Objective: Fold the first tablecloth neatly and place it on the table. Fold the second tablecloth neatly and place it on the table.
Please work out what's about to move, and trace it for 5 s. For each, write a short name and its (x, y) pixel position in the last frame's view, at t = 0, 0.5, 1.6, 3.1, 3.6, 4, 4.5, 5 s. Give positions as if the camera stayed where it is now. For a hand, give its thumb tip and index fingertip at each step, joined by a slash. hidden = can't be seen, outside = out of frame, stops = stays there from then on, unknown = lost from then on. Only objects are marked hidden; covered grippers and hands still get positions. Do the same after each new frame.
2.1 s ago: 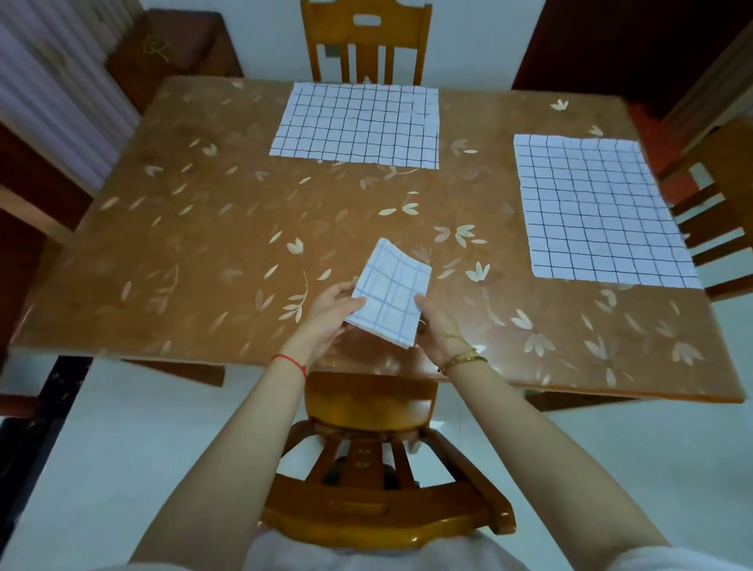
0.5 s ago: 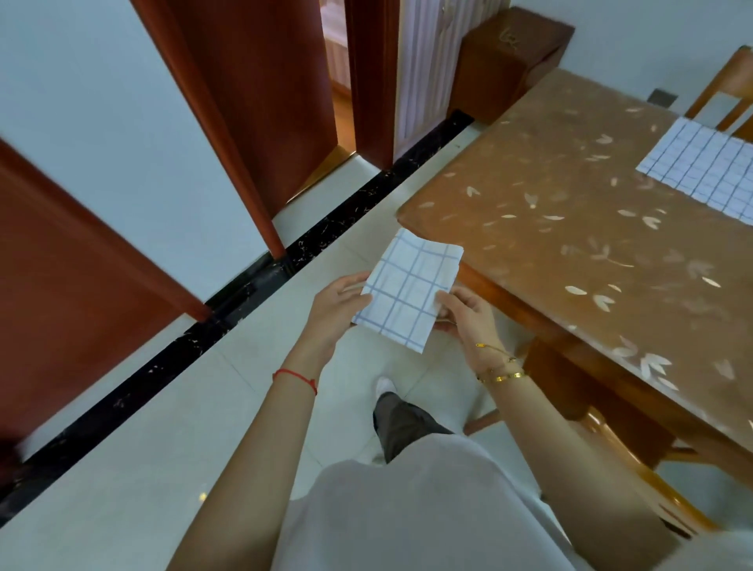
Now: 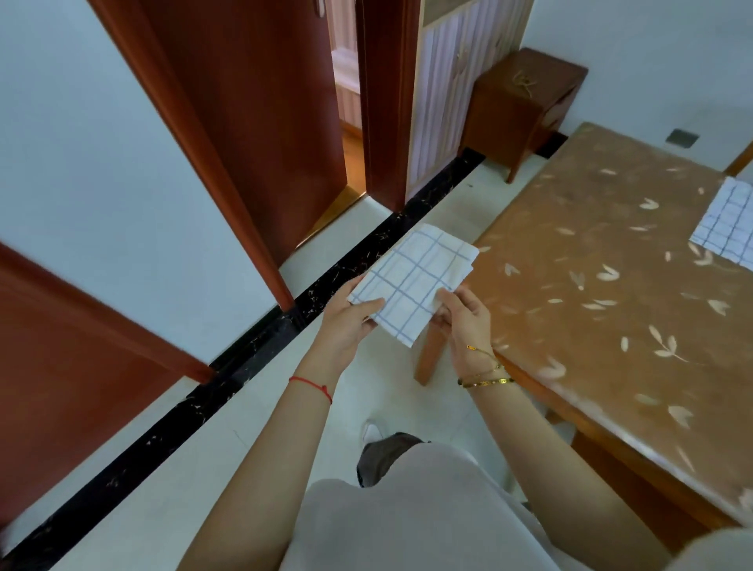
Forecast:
small folded white checked cloth: (413, 281) (429, 198) (513, 156) (616, 295) stops
left hand: (385, 302)/(380, 276) (395, 187)/(398, 178) (502, 132)/(515, 134) (613, 259)/(644, 277) (622, 264)/(643, 279) (625, 251)/(643, 264) (624, 193)/(638, 200) (588, 96)/(601, 95)
right hand: (437, 295)/(444, 306) (466, 200)/(467, 200) (519, 172)/(513, 169) (602, 307)/(607, 320) (598, 311)/(600, 325) (604, 314)/(595, 334) (615, 260)/(620, 261) (617, 158)/(616, 154)

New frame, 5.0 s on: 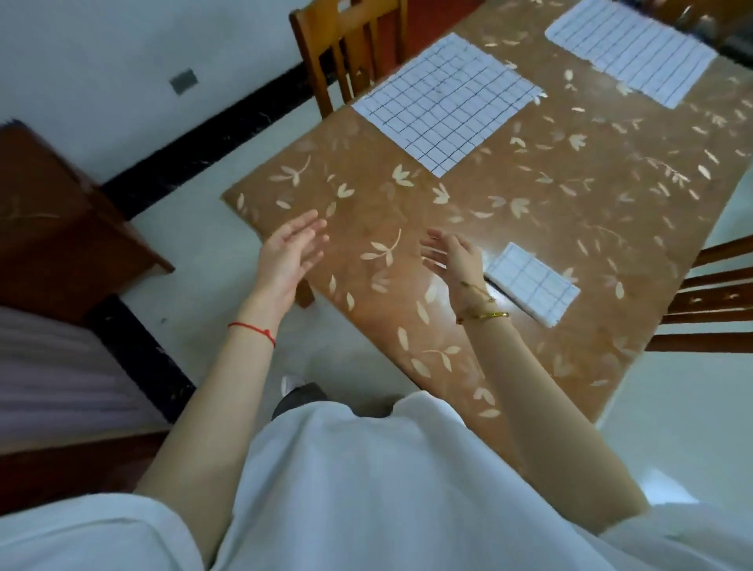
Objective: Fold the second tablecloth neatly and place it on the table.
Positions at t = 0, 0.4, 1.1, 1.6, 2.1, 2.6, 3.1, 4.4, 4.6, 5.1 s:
left hand: (314, 232)/(318, 215) (132, 221)/(138, 204) outside outside outside outside outside outside outside (467, 1)/(478, 2)
right hand: (440, 240)/(426, 236) (279, 211)/(267, 209) (112, 128)/(99, 130) (79, 15)/(70, 18) outside outside outside outside outside (503, 29)/(502, 34)

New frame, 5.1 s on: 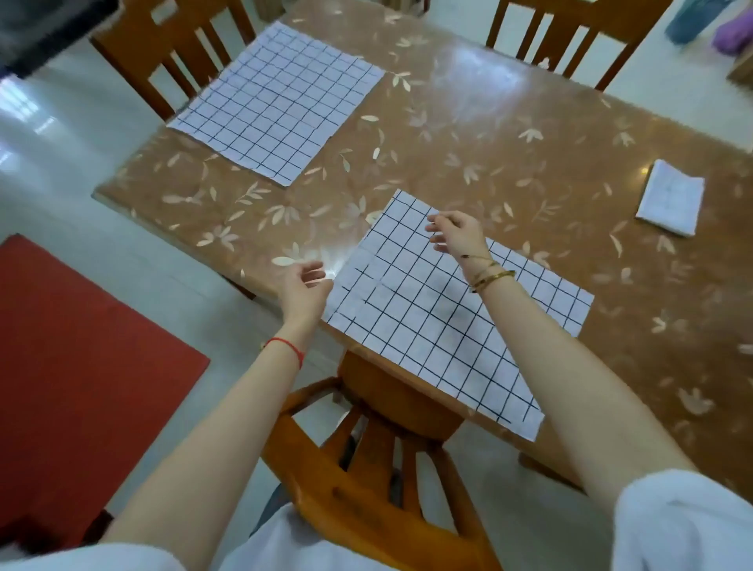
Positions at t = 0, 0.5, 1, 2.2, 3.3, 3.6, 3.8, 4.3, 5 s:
white cloth with black grid: (454, 310) (443, 316) (442, 321) (451, 197) (480, 290) (469, 289) (467, 286) (467, 276) (461, 289)
left hand: (328, 282)/(320, 267) (346, 294)/(327, 282) (347, 291)/(333, 290) (346, 28)/(343, 19) (440, 98)/(437, 101) (442, 122)/(437, 136) (430, 132)/(431, 143) (407, 207)/(405, 200) (380, 299)/(374, 293)
right hand: (438, 220)/(428, 223) (417, 196)/(416, 195) (405, 203)/(408, 199) (711, 106)/(709, 101) (698, 180)/(693, 183) (641, 200)/(634, 203) (639, 203)/(623, 210) (585, 259)/(585, 261) (540, 345)/(537, 356)

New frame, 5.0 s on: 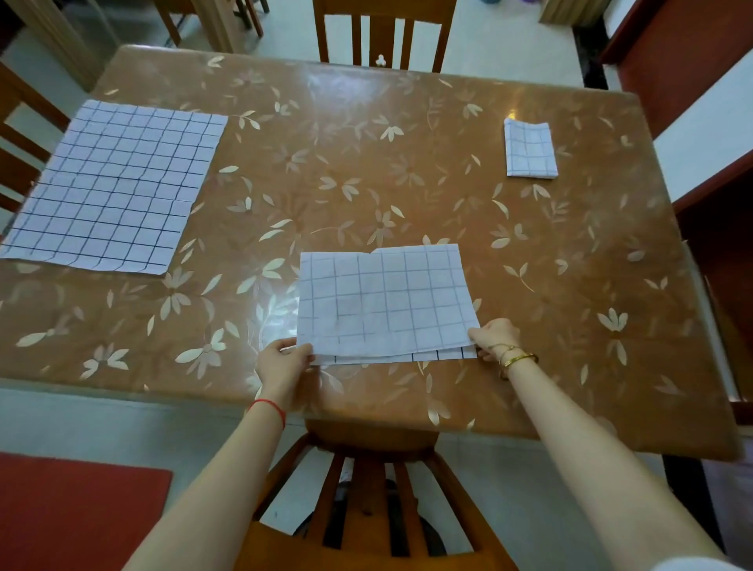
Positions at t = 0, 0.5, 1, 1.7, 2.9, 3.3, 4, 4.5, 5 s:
white cloth with black grid: (386, 304) (386, 307) (385, 308) (385, 309) (384, 321) (387, 348) stops
left hand: (307, 353)/(300, 348) (310, 356)/(300, 349) (303, 355)/(295, 349) (322, 357)/(311, 362) (312, 360)/(298, 354) (310, 391)/(295, 379) (325, 318)/(331, 287) (338, 326)/(330, 293) (333, 319)/(328, 286)
right hand: (471, 333)/(473, 345) (472, 356)/(482, 357) (484, 348)/(488, 354) (472, 358)/(483, 355) (463, 368)/(473, 368) (472, 402)/(476, 405) (402, 316)/(401, 289) (406, 316)/(408, 286) (350, 314)/(345, 286)

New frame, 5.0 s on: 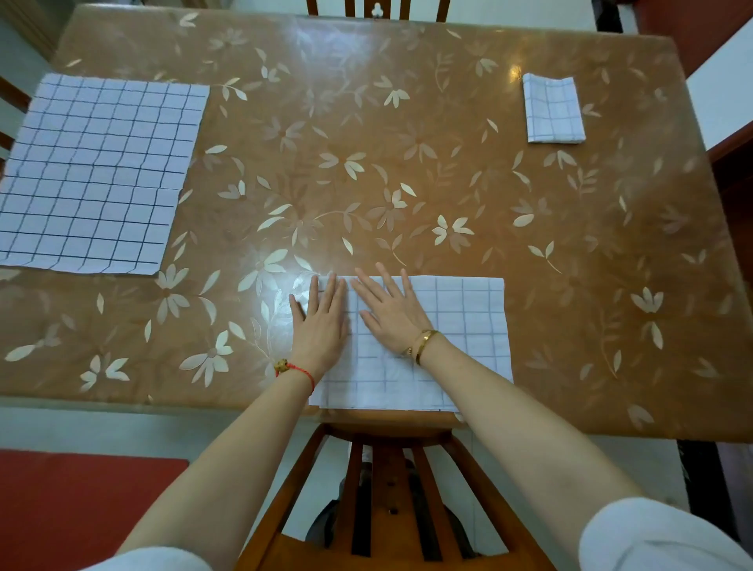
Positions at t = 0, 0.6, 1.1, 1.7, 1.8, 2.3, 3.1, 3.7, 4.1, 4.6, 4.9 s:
white cloth with black grid: (409, 341) (409, 341) (409, 341) (409, 341) (409, 341) (409, 343) (436, 346) (424, 342) (451, 345) (464, 346) (465, 351)
left hand: (346, 315)/(338, 278) (340, 313)/(324, 276) (336, 316)/(319, 289) (335, 357)/(312, 354) (335, 356)/(311, 354) (335, 359)/(324, 368) (402, 342)/(391, 290) (382, 337)/(387, 288) (429, 338)/(419, 285) (447, 339)/(439, 317) (413, 355)/(409, 340)
right hand: (365, 309)/(357, 278) (419, 302)/(419, 273) (483, 295)/(493, 268) (412, 289)/(408, 276) (417, 290)/(414, 274) (426, 310)/(413, 296) (433, 292)/(410, 304) (437, 264)/(410, 278) (463, 267)/(422, 290) (481, 313)/(486, 319) (498, 327)/(517, 334)

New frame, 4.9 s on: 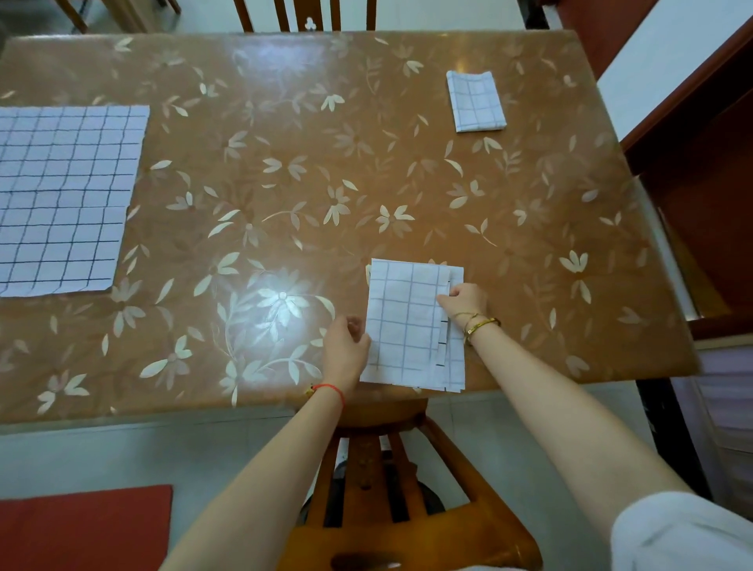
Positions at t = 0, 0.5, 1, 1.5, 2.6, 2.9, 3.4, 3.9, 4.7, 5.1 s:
white cloth with black grid: (413, 325) (416, 322) (364, 330) (351, 332) (369, 341) (371, 341) stops
left hand: (365, 334)/(361, 322) (381, 340)/(374, 317) (326, 351)/(311, 325) (298, 277)/(317, 250) (309, 292)/(313, 283) (311, 293)/(309, 288) (313, 297)/(314, 295) (320, 324)/(308, 297) (317, 321)/(309, 296) (319, 306)/(316, 294)
right hand: (442, 301)/(457, 303) (452, 300)/(462, 307) (391, 298)/(400, 306) (384, 301)/(392, 309) (396, 298)/(401, 306) (400, 300)/(407, 308) (374, 310)/(364, 286) (347, 309)/(335, 284) (387, 289)/(385, 261) (387, 284)/(387, 272)

